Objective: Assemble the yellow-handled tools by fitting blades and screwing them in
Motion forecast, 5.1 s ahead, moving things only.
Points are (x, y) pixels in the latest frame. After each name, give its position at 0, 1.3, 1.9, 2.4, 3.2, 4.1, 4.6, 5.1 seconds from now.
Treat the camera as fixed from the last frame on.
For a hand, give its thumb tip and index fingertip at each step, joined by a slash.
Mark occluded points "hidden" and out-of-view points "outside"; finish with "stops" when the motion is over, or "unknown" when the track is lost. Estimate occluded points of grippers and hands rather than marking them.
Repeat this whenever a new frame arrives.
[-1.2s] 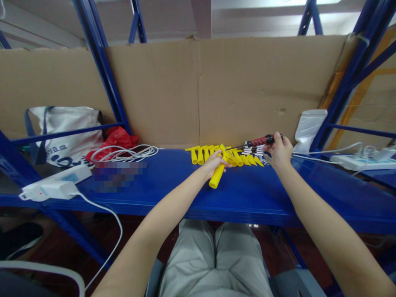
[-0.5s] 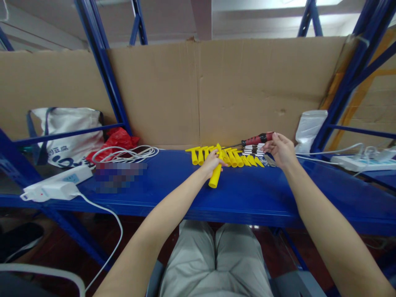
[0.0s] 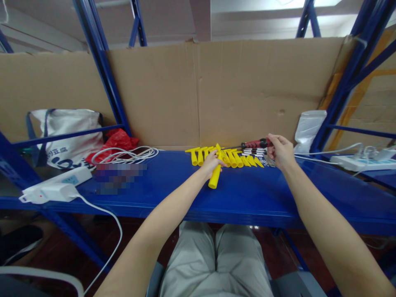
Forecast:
left hand: (227, 163)/(221, 147) (224, 162)/(218, 147) (224, 162)/(217, 145) stops

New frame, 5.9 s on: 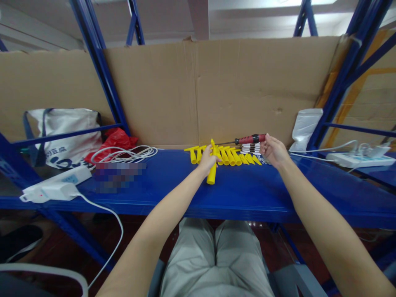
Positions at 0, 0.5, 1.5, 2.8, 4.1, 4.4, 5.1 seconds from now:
red and black screwdriver: (244, 140) (244, 141) (244, 141) (244, 141) (247, 150) (240, 155) (228, 165)
left hand: (220, 160)/(214, 142) (220, 160)/(215, 142) (221, 160)/(215, 142) (220, 160)/(215, 142) (218, 160)/(215, 146) (217, 160)/(217, 149) (215, 163)/(216, 153)
right hand: (263, 132)/(264, 139) (264, 131)/(261, 138) (262, 132)/(260, 138) (261, 136)/(261, 139) (260, 136)/(267, 144) (249, 142)/(256, 147) (240, 163)/(243, 165)

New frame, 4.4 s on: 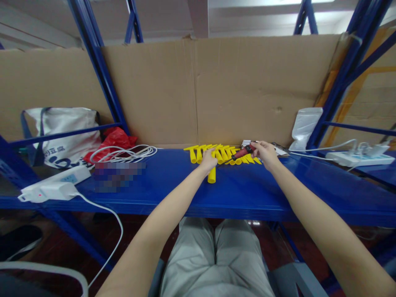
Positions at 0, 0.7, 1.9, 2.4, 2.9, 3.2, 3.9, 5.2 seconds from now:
red and black screwdriver: (239, 154) (228, 164) stops
yellow T-shaped scraper handle: (212, 167) (212, 167) (215, 167) (215, 167) (215, 167) (215, 167) (214, 167) (208, 152)
black and white packaging card: hidden hidden (273, 150) (273, 150) (279, 143) (280, 139) (235, 148) (234, 147)
left hand: (217, 159)/(217, 148) (215, 162)/(215, 152) (215, 160)/(215, 151) (216, 159)/(215, 150) (215, 159)/(214, 149) (214, 159)/(213, 149) (214, 158)/(215, 150) (206, 144)/(205, 144)
right hand: (249, 141)/(255, 147) (240, 163)/(242, 165) (275, 154)/(277, 149) (276, 152)/(276, 149) (285, 145)/(284, 143) (286, 143)/(292, 143) (245, 155)/(249, 151) (243, 152)/(248, 151)

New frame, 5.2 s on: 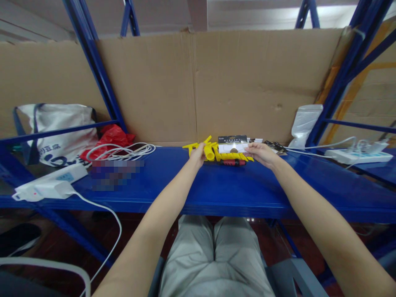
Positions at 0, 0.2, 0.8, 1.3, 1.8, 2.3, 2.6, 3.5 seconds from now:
yellow T-shaped scraper handle: (207, 150) (193, 149) (205, 146) (229, 159) (233, 162) (238, 163) (241, 163) (252, 161)
left hand: (205, 142)/(204, 142) (199, 142)/(198, 141) (208, 141)/(210, 143) (216, 149)/(219, 147) (217, 151)/(222, 150) (213, 133)/(217, 139) (220, 144)/(216, 137) (218, 143)/(215, 141)
right hand: (242, 149)/(247, 148) (242, 149)/(246, 148) (237, 150)/(243, 149) (234, 150)/(240, 149) (234, 148)/(240, 148) (235, 145)/(241, 146) (236, 145)/(241, 145) (242, 153)/(234, 148)

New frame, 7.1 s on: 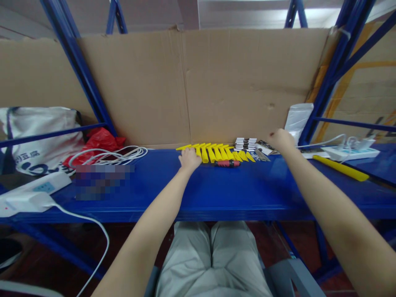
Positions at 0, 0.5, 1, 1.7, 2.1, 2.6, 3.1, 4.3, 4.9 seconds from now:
yellow T-shaped scraper handle: (184, 153) (183, 155) (199, 153) (227, 149) (219, 155) (211, 158) stops
small yellow clamp plate: hidden (249, 156) (243, 154) (241, 139) (226, 150) (219, 154) stops
silver scraper blade: hidden hidden hidden hidden hidden (260, 154) (260, 153) (226, 155) (223, 153)
left hand: (197, 156)/(196, 152) (190, 159)/(182, 154) unknown
right hand: (270, 136)/(269, 138) (248, 150)/(245, 153) (244, 150)/(240, 151) (246, 140)/(245, 137) (230, 150)/(232, 147) (259, 148)/(258, 149) (257, 152)/(263, 154) (231, 158)/(236, 159) (229, 156)/(233, 157)

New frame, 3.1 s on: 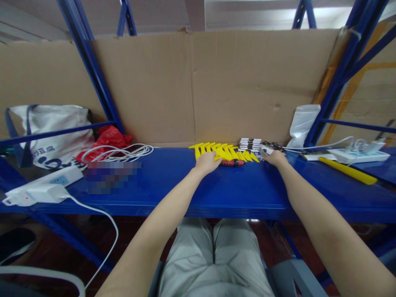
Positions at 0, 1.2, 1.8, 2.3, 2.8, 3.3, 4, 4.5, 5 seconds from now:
yellow T-shaped scraper handle: (215, 157) (217, 157) (218, 157) (217, 157) (218, 156) (214, 160) (215, 162) (217, 164) (218, 164)
silver scraper blade: (264, 153) (231, 155) (227, 153) (227, 152) (225, 152) (227, 152) (230, 153) (237, 159) (240, 160)
left hand: (221, 158)/(216, 158) (221, 158)/(216, 156) (221, 159)/(217, 157) (220, 157)/(217, 155) (221, 157)/(218, 154) (222, 159)/(225, 151) (225, 161)/(229, 154) (228, 163)/(233, 157) (230, 164)/(236, 157)
right hand: (261, 153)/(267, 155) (235, 158)/(240, 158) (233, 156)/(237, 156) (230, 154)/(237, 154) (229, 156)/(237, 157) (227, 157)/(237, 157) (226, 160)/(235, 160) (230, 152)/(235, 156) (234, 153)/(237, 154)

